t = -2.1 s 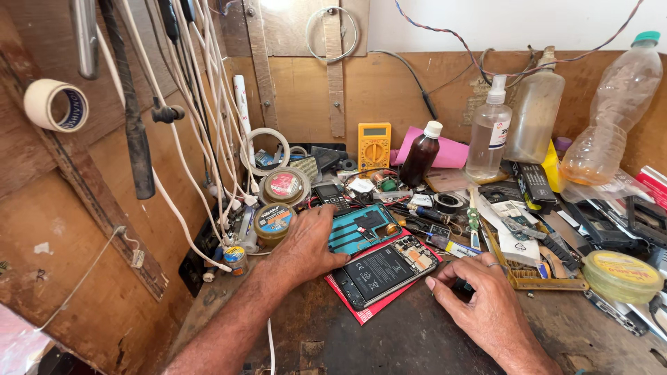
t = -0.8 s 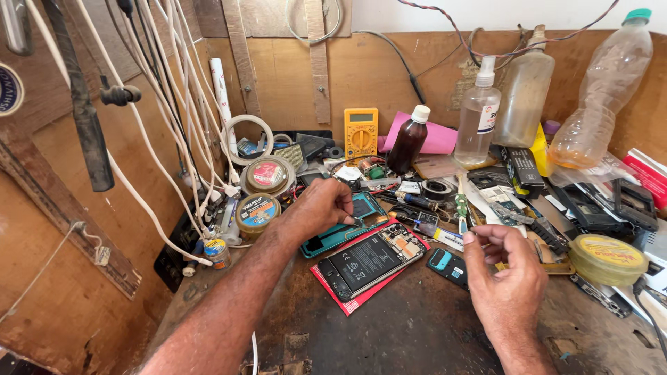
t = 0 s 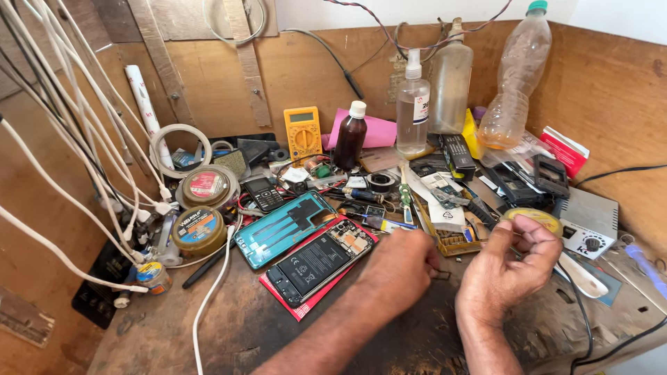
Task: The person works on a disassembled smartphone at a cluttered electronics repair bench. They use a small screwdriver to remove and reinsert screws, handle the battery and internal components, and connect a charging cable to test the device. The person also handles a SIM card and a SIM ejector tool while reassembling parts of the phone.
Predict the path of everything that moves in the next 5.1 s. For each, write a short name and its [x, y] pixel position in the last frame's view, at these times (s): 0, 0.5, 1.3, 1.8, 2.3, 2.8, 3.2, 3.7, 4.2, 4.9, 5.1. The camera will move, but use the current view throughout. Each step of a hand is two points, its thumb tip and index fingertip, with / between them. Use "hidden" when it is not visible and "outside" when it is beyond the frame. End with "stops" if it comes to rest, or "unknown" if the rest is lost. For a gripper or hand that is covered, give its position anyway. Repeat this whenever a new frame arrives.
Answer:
teal phone back cover: [285, 228] [285, 228] [290, 225] [287, 220] [303, 210] [296, 204] [296, 203] [311, 212] [317, 213] [305, 196] [309, 206]
left hand: [427, 269]/[436, 266] [366, 228]/[368, 219] [288, 255]/[266, 209] [278, 219]/[274, 208] [283, 223]/[280, 212] [277, 224]/[271, 217] [274, 224]/[267, 215] [274, 238]/[275, 219] [277, 239]/[279, 220] [272, 240]/[276, 204] [277, 242]/[278, 208]
right hand: [507, 225]/[519, 226] [476, 221]/[489, 218] [442, 222]/[450, 217] [439, 224]/[448, 219] [435, 225]/[444, 220] [426, 224]/[434, 219] [394, 233]/[401, 232] [368, 241]/[370, 236] [331, 219]/[334, 231] [357, 222]/[359, 220] [354, 227]/[357, 227]

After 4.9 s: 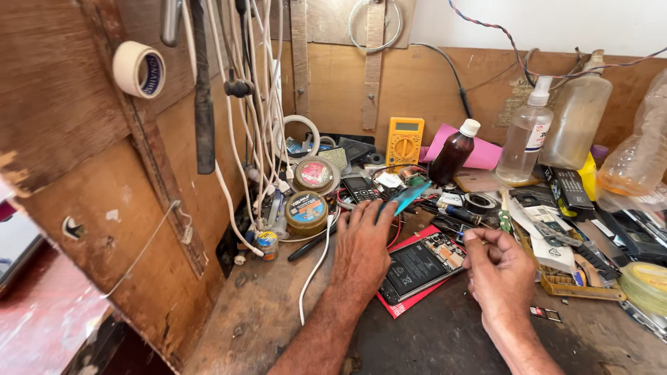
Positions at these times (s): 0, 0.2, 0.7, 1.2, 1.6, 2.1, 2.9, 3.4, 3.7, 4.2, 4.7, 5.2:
teal phone back cover: [401, 201] [402, 211] [398, 224] stops
dark-screen smartphone in a case: [10, 248] [10, 248] [10, 248] [10, 248] [10, 248] [70, 215] outside [375, 270] [371, 211] [355, 215] [349, 219] [350, 220]
white charging cable: hidden hidden hidden outside outside outside outside [382, 370] [385, 299] [362, 297] [359, 303] [359, 311]
left hand: [380, 234]/[392, 202] [385, 237]/[392, 206] [404, 254]/[390, 223] [404, 238]/[395, 219] [11, 372]/outside [103, 236]/[18, 220] [113, 330]/[150, 314] [313, 240]/[385, 229] [330, 190]/[384, 185] [317, 193]/[368, 192] [312, 199]/[362, 196] [313, 200]/[364, 197]
right hand: [468, 236]/[468, 235] [463, 241]/[463, 241] [463, 241]/[464, 240] [462, 240]/[465, 240] [472, 240]/[473, 242] [469, 241]/[472, 240] [465, 242]/[467, 244] [462, 241]/[463, 243] [457, 242]/[459, 243] [449, 245]/[453, 243] [450, 244]/[454, 243] [444, 247]/[449, 246]

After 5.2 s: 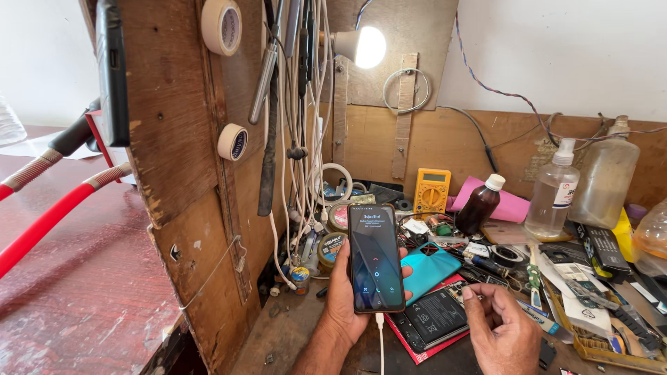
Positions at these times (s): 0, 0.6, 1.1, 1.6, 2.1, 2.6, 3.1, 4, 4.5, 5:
dark-screen smartphone in a case: [375, 258] [375, 258] [375, 259] [376, 260] [377, 260] [378, 260] [376, 260] [372, 262] [383, 266] [344, 227]
white charging cable: [381, 349] [383, 356] [383, 365] [383, 373] [383, 373] [384, 374] outside [384, 373] [381, 354] [342, 334]
left hand: [342, 238]/[388, 238] [341, 238]/[387, 238] [340, 240]/[389, 240] [341, 241]/[388, 240] [343, 241]/[391, 243] [343, 243]/[391, 243] [341, 241]/[389, 240] [338, 237]/[384, 240] [347, 237]/[388, 240] [328, 210]/[354, 219]
right hand: [467, 291]/[471, 291] [452, 295]/[455, 291] [382, 337]/[392, 277] [384, 335]/[399, 270] [382, 338]/[392, 274] [381, 341]/[388, 278] [390, 331]/[399, 274] [406, 316]/[413, 274] [424, 302]/[430, 271] [427, 300]/[431, 277]

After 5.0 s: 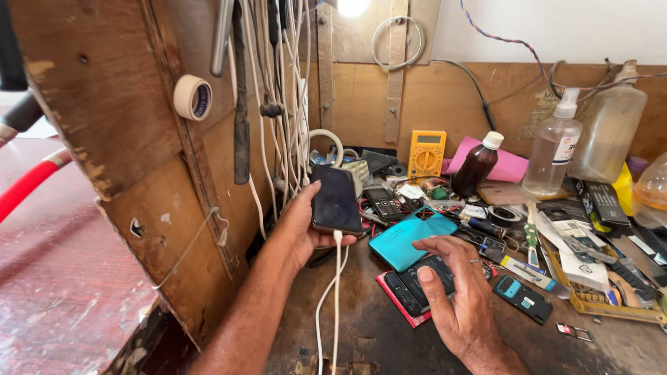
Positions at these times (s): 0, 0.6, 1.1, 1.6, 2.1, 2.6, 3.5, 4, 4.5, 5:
white charging cable: [337, 307] [315, 327] [311, 330] [311, 334] [308, 339] [303, 294] stops
left hand: [317, 181]/[345, 190] [324, 198]/[326, 206] [351, 239]/[292, 198] [353, 243]/[312, 213] [357, 249]/[323, 234] [420, 264]/[401, 221] [450, 293]/[430, 242] [451, 298]/[428, 245] [452, 302]/[424, 248] [452, 304]/[425, 248]
right hand: [423, 267]/[427, 244] [424, 271]/[425, 253] [424, 269]/[425, 253] [434, 266]/[435, 251] [440, 264]/[441, 250] [466, 245]/[469, 237] [507, 252]/[498, 247] [512, 257]/[505, 249] [508, 262]/[499, 255] [508, 264]/[500, 257]

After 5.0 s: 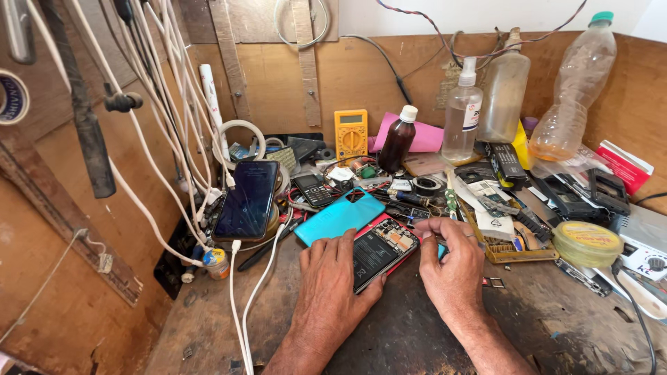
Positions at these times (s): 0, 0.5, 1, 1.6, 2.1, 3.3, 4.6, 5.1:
black motherboard cover plate: [443, 251] [443, 251] [443, 256] [442, 254] [443, 253] [442, 255] [392, 228] [391, 229]
right hand: [429, 234]/[421, 228] [448, 224]/[449, 218] [444, 265]/[461, 252] [433, 261]/[441, 260] [439, 265]/[461, 254] [457, 251]/[461, 248] [408, 225]/[410, 226] [408, 227]/[410, 227]

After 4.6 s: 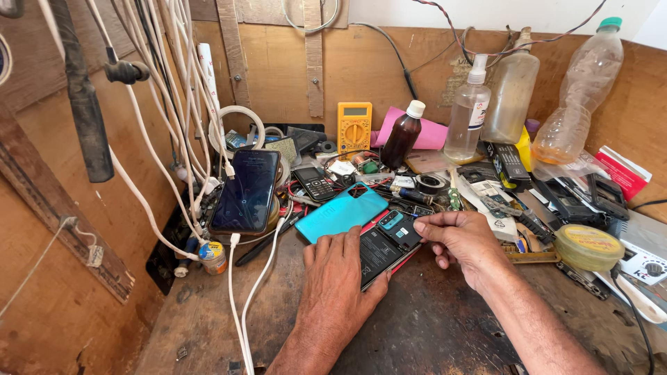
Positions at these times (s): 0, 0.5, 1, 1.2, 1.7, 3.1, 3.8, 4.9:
right hand: [417, 228]/[419, 228] [417, 229]/[418, 230] [414, 231]/[416, 231] [414, 230]/[416, 230] [414, 232]/[417, 231] [424, 253]/[386, 226] [427, 255]/[385, 223] [457, 228]/[440, 212]

